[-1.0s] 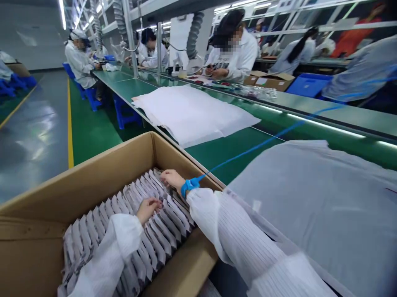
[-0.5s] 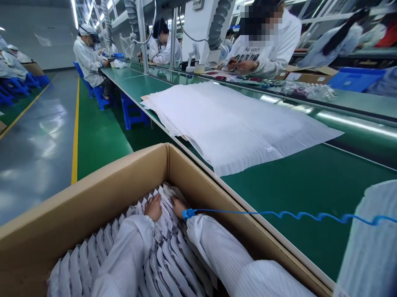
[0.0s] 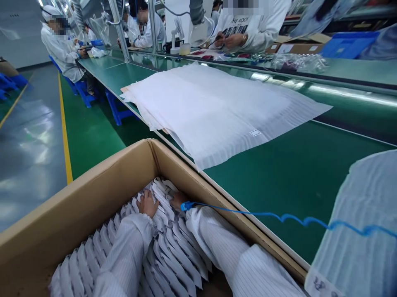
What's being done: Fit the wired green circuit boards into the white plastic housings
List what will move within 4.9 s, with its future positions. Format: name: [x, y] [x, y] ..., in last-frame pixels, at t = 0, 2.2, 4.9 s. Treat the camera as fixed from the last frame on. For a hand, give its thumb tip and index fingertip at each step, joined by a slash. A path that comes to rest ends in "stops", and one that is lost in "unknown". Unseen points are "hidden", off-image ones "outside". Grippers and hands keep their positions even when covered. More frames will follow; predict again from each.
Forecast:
clear plastic wrapping film: hidden [157, 202] [142, 210]
left hand: [156, 199]/[152, 192] [155, 200]/[154, 199] [137, 205]/[136, 204]
right hand: [167, 190]/[168, 190] [154, 197]/[154, 196] [147, 204]/[148, 202]

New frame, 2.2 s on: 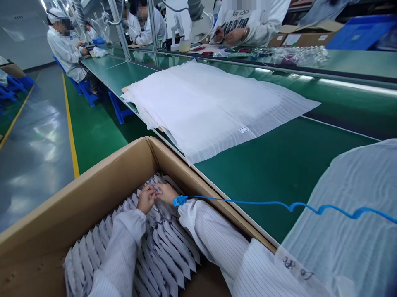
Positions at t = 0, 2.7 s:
clear plastic wrapping film: [156, 195] [143, 202]
left hand: [155, 193]/[154, 193] [138, 198]/[137, 197]
right hand: [153, 190]/[153, 189] [147, 196]/[149, 195]

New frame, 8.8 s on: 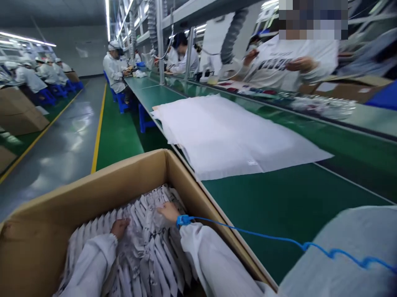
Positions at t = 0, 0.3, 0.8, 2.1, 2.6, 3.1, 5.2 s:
clear plastic wrapping film: [140, 231] [145, 252] [141, 244] [124, 226] [143, 221] hidden outside
left hand: [133, 218]/[132, 223] [150, 243]/[143, 255] [133, 229]/[118, 241] [127, 219]/[130, 210] [139, 229]/[147, 220] [125, 227]/[125, 220] unknown
right hand: [156, 209]/[158, 209] [156, 207]/[159, 208] [148, 197]/[149, 202] [122, 223]/[122, 223] [144, 204]/[129, 211] unknown

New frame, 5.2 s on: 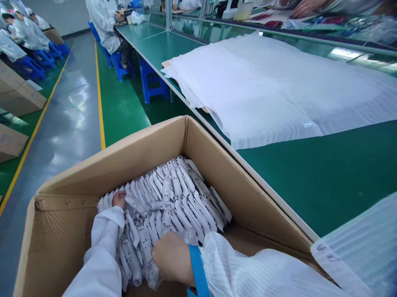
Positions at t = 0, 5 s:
clear plastic wrapping film: [155, 268] [155, 255]
right hand: [159, 271]/[160, 264] [164, 249]/[160, 244]

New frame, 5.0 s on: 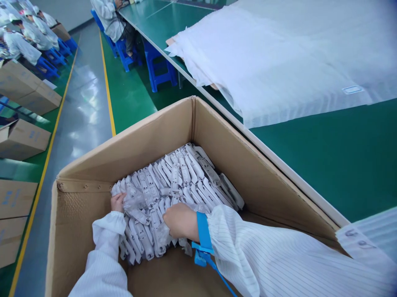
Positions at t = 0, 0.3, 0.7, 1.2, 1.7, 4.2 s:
clear plastic wrapping film: [133, 200] [126, 195] [129, 200] [131, 195] [127, 201] [126, 203]
left hand: [125, 190]/[124, 189] [114, 184]/[114, 184] [123, 190]/[121, 190] [125, 187]/[123, 185] [121, 187]/[120, 187] [117, 188]/[115, 188]

